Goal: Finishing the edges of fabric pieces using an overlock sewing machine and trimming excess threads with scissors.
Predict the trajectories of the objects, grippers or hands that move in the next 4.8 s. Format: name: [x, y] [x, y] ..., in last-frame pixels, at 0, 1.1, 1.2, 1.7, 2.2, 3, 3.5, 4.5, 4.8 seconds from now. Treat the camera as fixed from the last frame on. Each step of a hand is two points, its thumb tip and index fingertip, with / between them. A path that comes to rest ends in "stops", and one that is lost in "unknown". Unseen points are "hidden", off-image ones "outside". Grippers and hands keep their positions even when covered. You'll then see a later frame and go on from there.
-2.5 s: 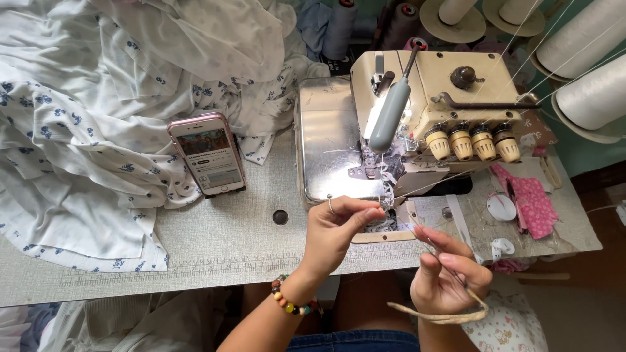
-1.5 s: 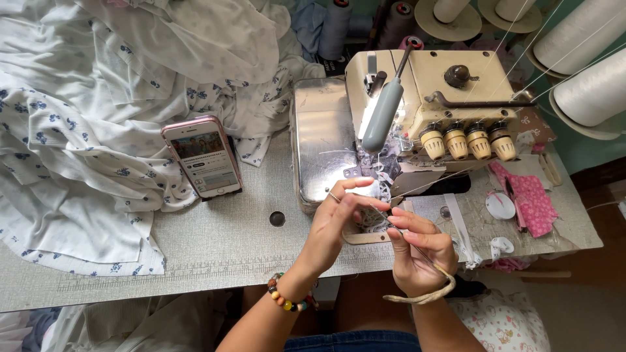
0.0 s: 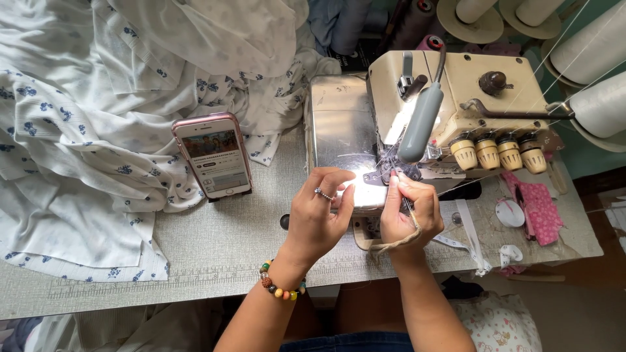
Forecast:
black tweezers with cord loop: [406, 203] [330, 153] [333, 155] [353, 145] [354, 143] [322, 136] [377, 238] [439, 198] [437, 195]
left hand: [348, 187]/[353, 178] [340, 142]/[332, 162] [345, 142]/[340, 163] [363, 139]/[355, 153] [366, 141]/[356, 152] [312, 130]/[310, 145] [387, 250]/[371, 233] [352, 153]/[340, 159] [347, 153]/[335, 159]
right hand: [395, 173]/[396, 192] [349, 246]/[362, 243] [351, 247]/[363, 244] [354, 249]/[364, 243] [354, 248]/[365, 243] [391, 199]/[398, 193] [370, 233]/[376, 222] [422, 174]/[433, 189] [413, 171]/[426, 183]

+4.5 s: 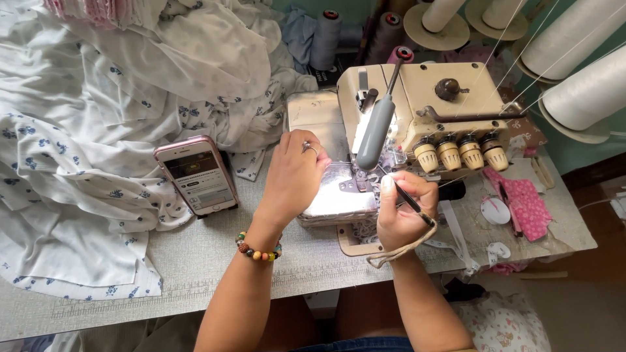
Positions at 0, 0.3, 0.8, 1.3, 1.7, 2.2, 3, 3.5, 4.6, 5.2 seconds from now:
black tweezers with cord loop: [406, 198] [405, 195] [404, 194] [404, 197] [401, 197] [400, 192] [401, 198] [396, 198] [526, 228] [501, 162]
left hand: [327, 160]/[316, 167] [321, 161]/[310, 167] [315, 159]/[307, 167] [315, 160]/[306, 167] [317, 161]/[307, 169] [316, 161]/[306, 169] [316, 163]/[304, 171] [315, 163]/[304, 171] [331, 178]/[327, 164] [339, 320]/[340, 312]
right hand: [388, 176]/[400, 190] [381, 174]/[394, 184] [384, 171]/[395, 182] [384, 172]/[394, 184] [385, 172]/[395, 185] [386, 170]/[396, 181] [386, 176]/[398, 188] [383, 172]/[391, 184] [525, 213]/[515, 214] [539, 207]/[552, 194]

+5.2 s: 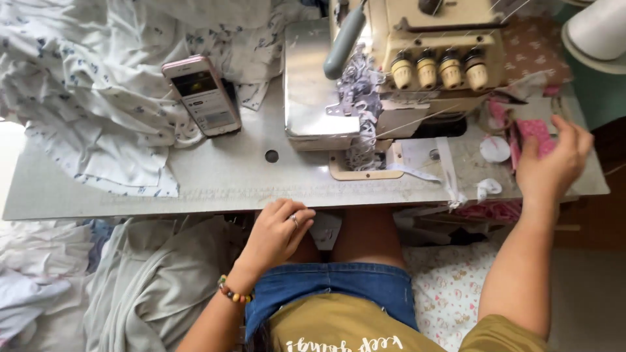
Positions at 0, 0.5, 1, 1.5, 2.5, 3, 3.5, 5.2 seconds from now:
white floral fabric piece: [450, 288] [450, 288] [509, 331] [534, 331] outside outside [460, 270] [307, 250]
left hand: [311, 221]/[312, 215] [378, 276]/[373, 270] [404, 273]/[400, 262] [440, 274]/[440, 264] outside/[536, 326] [514, 327]/[534, 317] [318, 236]/[316, 230] [137, 273]/[151, 267]
right hand: [535, 142]/[550, 127] [422, 300]/[433, 287] [419, 261]/[421, 258] [440, 268]/[450, 268] unknown

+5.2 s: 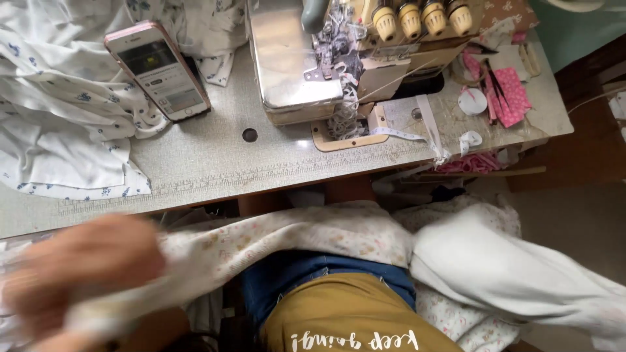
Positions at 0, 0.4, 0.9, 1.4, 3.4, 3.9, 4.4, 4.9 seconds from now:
white floral fabric piece: [328, 235] [329, 239] [326, 231] [321, 235] [219, 216] [145, 143] [138, 188] [250, 175]
left hand: [131, 292]/[145, 281] [358, 209]/[354, 213] [352, 186]/[352, 196] [353, 183]/[350, 192] outside unknown

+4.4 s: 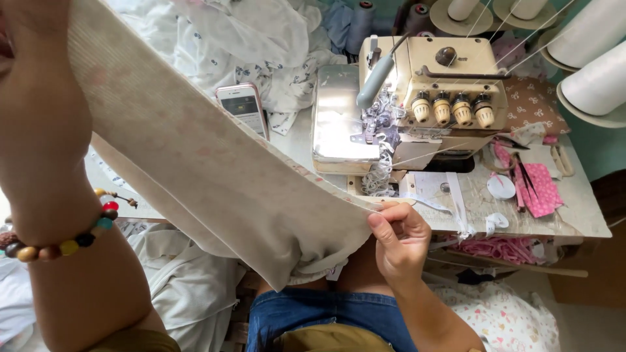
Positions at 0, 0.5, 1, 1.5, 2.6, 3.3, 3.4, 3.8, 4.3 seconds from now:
white floral fabric piece: [230, 181] [295, 201] [307, 221] [315, 219] [327, 214] [317, 196] [316, 188] [310, 150] [290, 137]
left hand: outside/[22, 68] [277, 71]/[285, 71] [341, 135]/[333, 133] [359, 162]/[360, 147] [375, 162]/[360, 135] [298, 214]/[313, 208] [305, 202]/[319, 197] [298, 142]/[316, 131] [276, 126]/[296, 101]
right hand: [374, 218]/[379, 224] [376, 256]/[392, 247] [353, 316]/[362, 319] [382, 313]/[374, 320] [368, 302]/[384, 305] [394, 294]/[402, 293] [392, 283]/[398, 281] [373, 211]/[373, 202] [363, 158]/[364, 150]

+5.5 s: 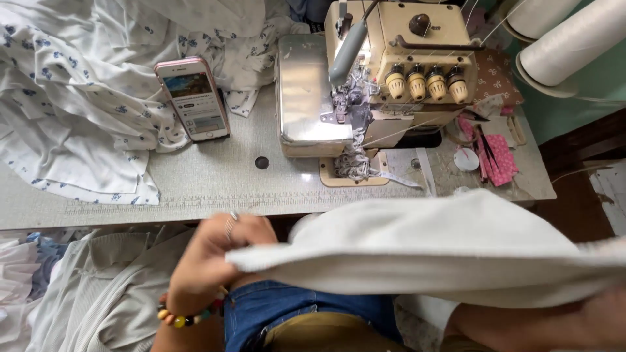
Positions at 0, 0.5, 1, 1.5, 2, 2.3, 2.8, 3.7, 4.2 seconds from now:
white floral fabric piece: [430, 249] [373, 216] [351, 225] [302, 297] [313, 284] [313, 283] [309, 283] [339, 282] [341, 275]
left hand: [262, 258]/[270, 267] [227, 164]/[238, 187] [189, 194]/[201, 216] [204, 320]/[200, 329] [265, 239]/[240, 241] [262, 243]/[249, 244] [276, 239]/[254, 231] [287, 259]/[283, 254] [287, 257]/[277, 245]

